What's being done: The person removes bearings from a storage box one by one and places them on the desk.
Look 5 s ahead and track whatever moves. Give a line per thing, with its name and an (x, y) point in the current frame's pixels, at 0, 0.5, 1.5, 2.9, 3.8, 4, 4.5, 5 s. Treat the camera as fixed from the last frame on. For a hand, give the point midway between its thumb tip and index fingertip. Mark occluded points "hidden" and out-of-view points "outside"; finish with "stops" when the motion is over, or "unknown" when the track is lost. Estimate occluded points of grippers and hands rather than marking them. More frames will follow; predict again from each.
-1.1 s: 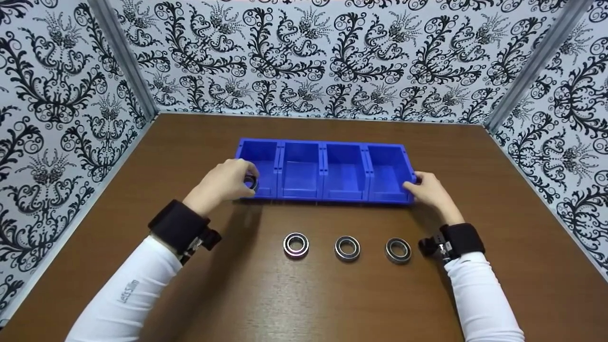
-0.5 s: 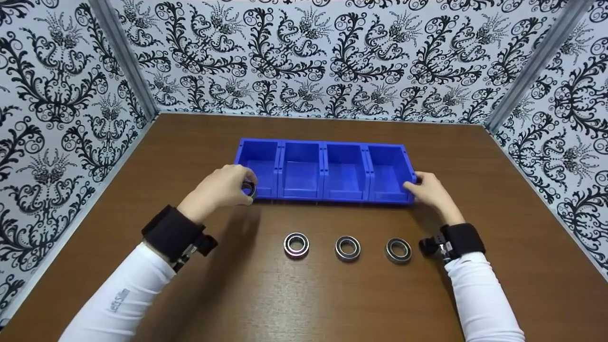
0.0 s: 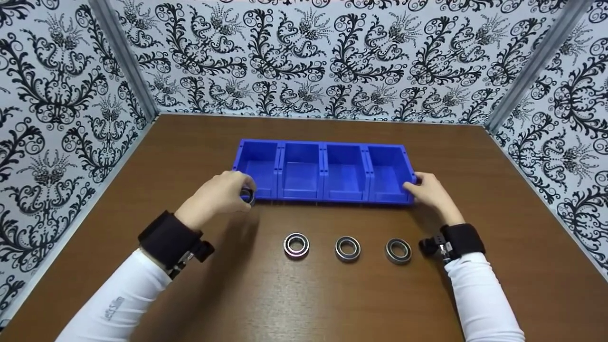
black and silver ball bearing: (247, 196) (247, 204) (249, 221) (249, 239) stops
left hand: (252, 202) (251, 210) (253, 229) (250, 247) stops

